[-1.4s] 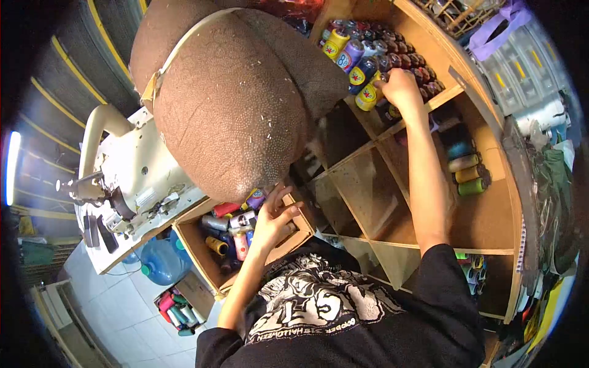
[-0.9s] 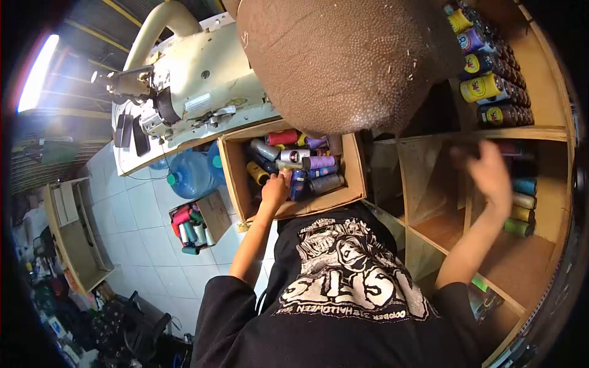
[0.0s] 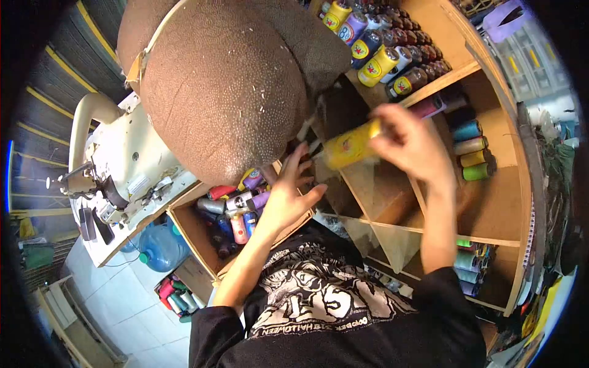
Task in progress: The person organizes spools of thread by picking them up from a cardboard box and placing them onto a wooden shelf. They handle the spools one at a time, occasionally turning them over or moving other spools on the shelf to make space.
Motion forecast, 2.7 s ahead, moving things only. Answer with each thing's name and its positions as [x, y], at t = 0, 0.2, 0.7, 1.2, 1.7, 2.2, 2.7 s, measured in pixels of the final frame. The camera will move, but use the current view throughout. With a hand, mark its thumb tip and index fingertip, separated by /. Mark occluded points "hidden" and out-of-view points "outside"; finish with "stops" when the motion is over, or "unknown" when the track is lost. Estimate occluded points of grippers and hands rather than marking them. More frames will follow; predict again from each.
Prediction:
yellow-wrapped thread spool: [353, 145] [396, 80] [390, 90] stops
pale pink thread spool: [239, 229] [239, 229] [239, 229] [241, 232] [242, 234] [255, 229] [288, 217]
left hand: [322, 187]/[303, 146] [335, 191]/[315, 148] [295, 203]/[276, 173] [264, 213]/[255, 191] [243, 226]/[233, 215] [253, 234]/[243, 213] [273, 221]/[253, 198]
right hand: [372, 144]/[375, 117] [406, 76]/[411, 58] [406, 79]/[406, 70] [401, 123]/[406, 92] [360, 224]/[348, 190] [291, 232]/[282, 214] [303, 215]/[300, 193]

